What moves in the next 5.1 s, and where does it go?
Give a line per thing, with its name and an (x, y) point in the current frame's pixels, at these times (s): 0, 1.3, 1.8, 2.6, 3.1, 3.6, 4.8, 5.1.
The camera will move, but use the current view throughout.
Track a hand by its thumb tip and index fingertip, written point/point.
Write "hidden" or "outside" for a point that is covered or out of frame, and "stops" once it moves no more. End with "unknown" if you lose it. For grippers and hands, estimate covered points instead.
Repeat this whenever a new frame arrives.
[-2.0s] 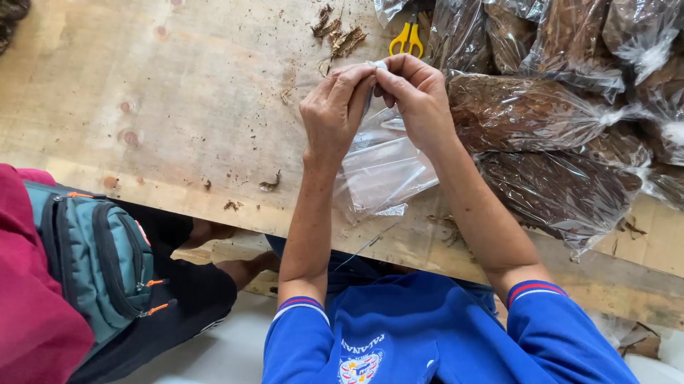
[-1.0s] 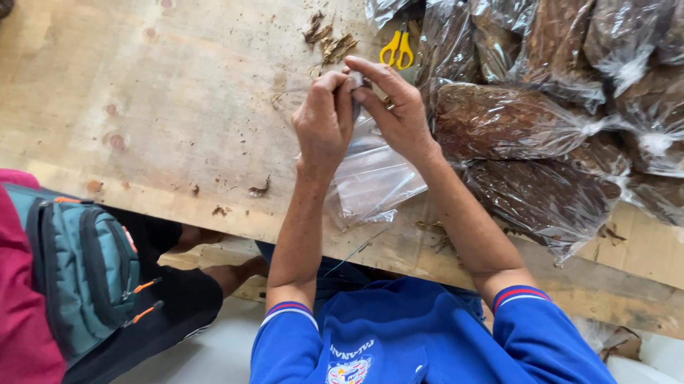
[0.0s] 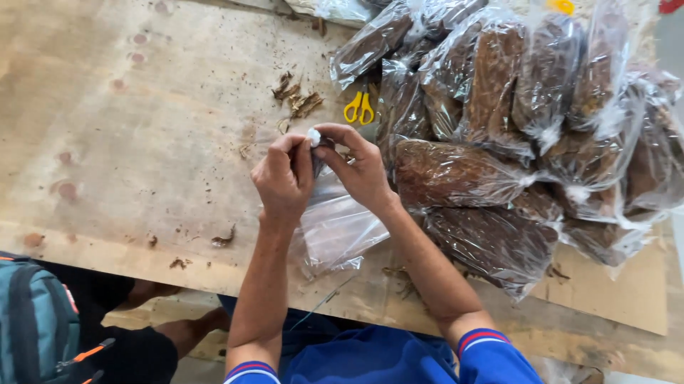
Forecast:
knotted plastic bag of tobacco: (318, 160) (317, 180) (306, 178) (311, 176) (322, 180) (321, 179) (299, 176) (314, 159)
left hand: (310, 140)/(301, 137) (313, 152)/(308, 147) (307, 155)/(302, 151) (308, 152)/(302, 150) (318, 155)/(315, 152) (314, 159)/(308, 150) (289, 143)/(285, 140) (296, 139)/(272, 116)
right hand: (315, 151)/(316, 128) (316, 157)/(316, 141) (310, 174)/(312, 137) (313, 188)/(315, 136) (319, 161)/(318, 144) (321, 153)/(316, 138) (316, 203)/(306, 139) (313, 164)/(323, 155)

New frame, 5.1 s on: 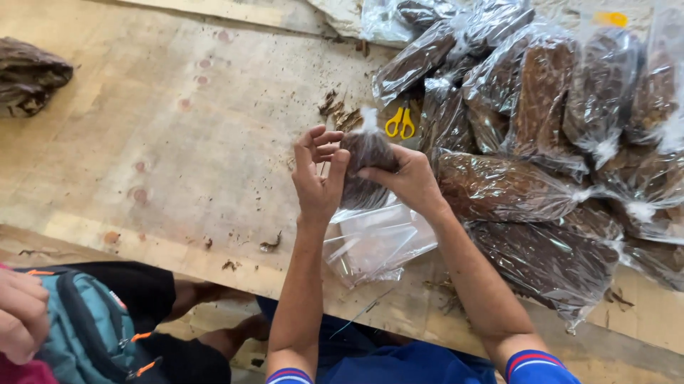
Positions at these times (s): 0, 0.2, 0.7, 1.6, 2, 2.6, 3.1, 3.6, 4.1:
knotted plastic bag of tobacco: (367, 165) (379, 152) (397, 136) (478, 44) stops
clear plastic bag: hidden hidden hidden (381, 202) (375, 200) (381, 119) (353, 147) (367, 139) (370, 145)
left hand: (344, 149)/(322, 129) (386, 167)/(364, 159) (361, 139)/(351, 127) (343, 148)/(340, 134) (345, 148)/(343, 143) (338, 158)/(356, 128) (330, 135)/(330, 137) (378, 165)/(371, 159) (351, 151)/(347, 148)
right hand: (357, 174)/(367, 165) (371, 151)/(381, 146) (384, 144)/(397, 118) (394, 178)/(393, 169) (386, 225)/(376, 210) (409, 137)/(401, 155) (400, 140)/(393, 135) (373, 158)/(370, 148) (394, 151)/(391, 151)

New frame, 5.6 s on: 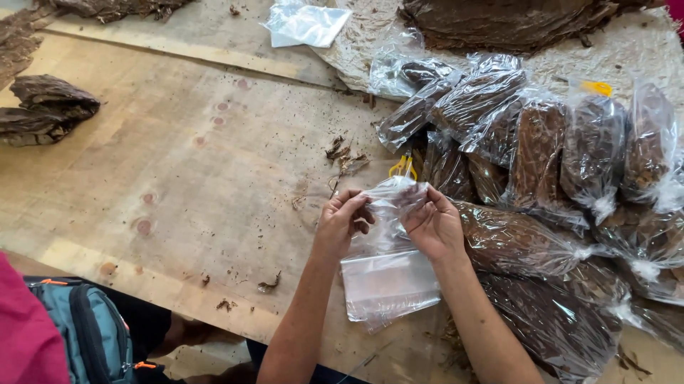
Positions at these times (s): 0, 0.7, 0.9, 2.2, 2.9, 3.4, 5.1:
clear plastic bag: (390, 203) (380, 202) (379, 203) (376, 199) (387, 207) (375, 209) (379, 229)
left hand: (363, 198)/(367, 199) (348, 191)/(352, 187) (354, 189)/(356, 187) (341, 188)/(345, 191) (373, 196)/(383, 196) (369, 192)/(374, 193) unknown
right hand: (428, 189)/(423, 190) (422, 192)/(415, 194) (397, 214)/(410, 189) (407, 202)/(415, 189) (390, 201)/(395, 188) (371, 217)/(376, 197) (382, 239)/(380, 224)

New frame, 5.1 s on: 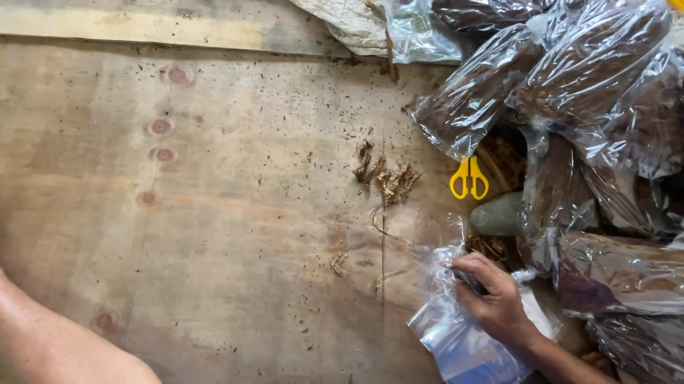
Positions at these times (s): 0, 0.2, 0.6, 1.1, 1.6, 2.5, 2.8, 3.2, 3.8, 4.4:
clear plastic bag: (447, 272) (443, 267) (441, 265) (438, 261) (463, 258) (504, 262) (491, 240) (575, 248) (517, 301) (618, 258)
folded tobacco leaf bundle: hidden hidden hidden outside (277, 216) (346, 262) (346, 262) (346, 262) (346, 262) (344, 238)
folded tobacco leaf bundle: hidden hidden hidden outside (335, 223) outside stops
folded tobacco leaf bundle: hidden hidden hidden hidden (236, 226) outside stops
right hand: (453, 283)/(449, 266) (452, 279)/(447, 263) (452, 276)/(445, 261) (442, 272)/(436, 254) (465, 268)/(468, 245) (528, 239)/(536, 240) (479, 261)/(482, 270) (586, 231)/(584, 163) (538, 325)/(534, 323) (641, 251)/outside

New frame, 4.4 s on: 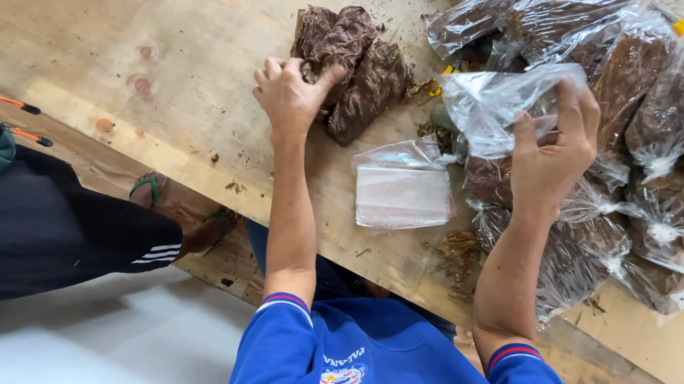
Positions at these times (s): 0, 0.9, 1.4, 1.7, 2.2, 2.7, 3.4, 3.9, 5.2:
clear plastic bag: (508, 107) (491, 101) (485, 60) (520, 12) (493, 12) (472, 18) (449, 15) (418, 18) (434, 31)
folded tobacco leaf bundle: (337, 51) (329, 37) (435, 50) (449, 79) (425, 76) (433, 83) (421, 89) (407, 67) (408, 76)
left hand: (339, 70)/(296, 61) (321, 66)/(302, 33) (388, 92)/(384, 55) (427, 129)/(431, 87) (403, 122)/(411, 79) (403, 120)/(412, 76) (410, 125)/(414, 85) (404, 105)/(401, 80) (400, 121)/(404, 93)
right hand: (526, 112)/(565, 77) (497, 107)/(546, 69) (453, 61)/(491, 29) (508, 50)/(529, 12) (480, 60)/outside (471, 70)/(450, 20) (453, 76)/(466, 57) (418, 95)/(419, 74) (437, 92)/(447, 82)

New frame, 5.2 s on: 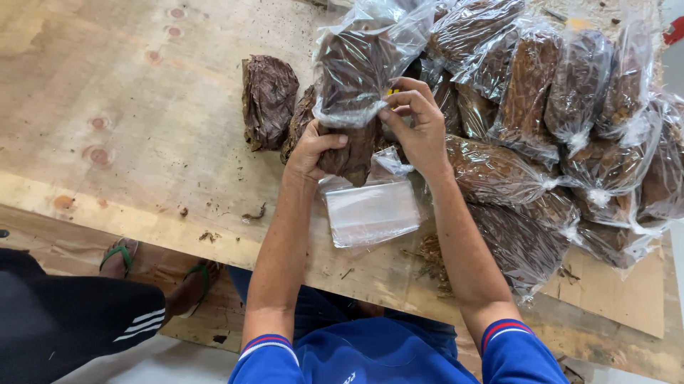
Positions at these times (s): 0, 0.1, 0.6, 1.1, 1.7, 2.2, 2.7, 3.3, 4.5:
clear plastic bag: (363, 64) (358, 65) (375, 69) (365, 91) (362, 84) (358, 100) (387, 112) (426, 125) (429, 154)
folded tobacco leaf bundle: (351, 105) (347, 99) (364, 102) (361, 106) (361, 95) (359, 106) (386, 118) (414, 129) (411, 167)
left hand: (353, 145)/(351, 120) (349, 139)/(346, 114) (368, 138)/(360, 118) (345, 132)/(345, 105) (350, 108)/(342, 98) (346, 109)/(324, 93) (406, 146)/(387, 135) (412, 164)/(368, 85) (387, 193)/(402, 169)
right hand: (378, 113)/(384, 104) (373, 126)/(384, 119) (364, 139)/(370, 128) (363, 155)/(372, 132) (357, 152)/(354, 137) (338, 174)/(337, 160) (365, 152)/(397, 93) (485, 109)/(448, 104) (500, 147)/(506, 84)

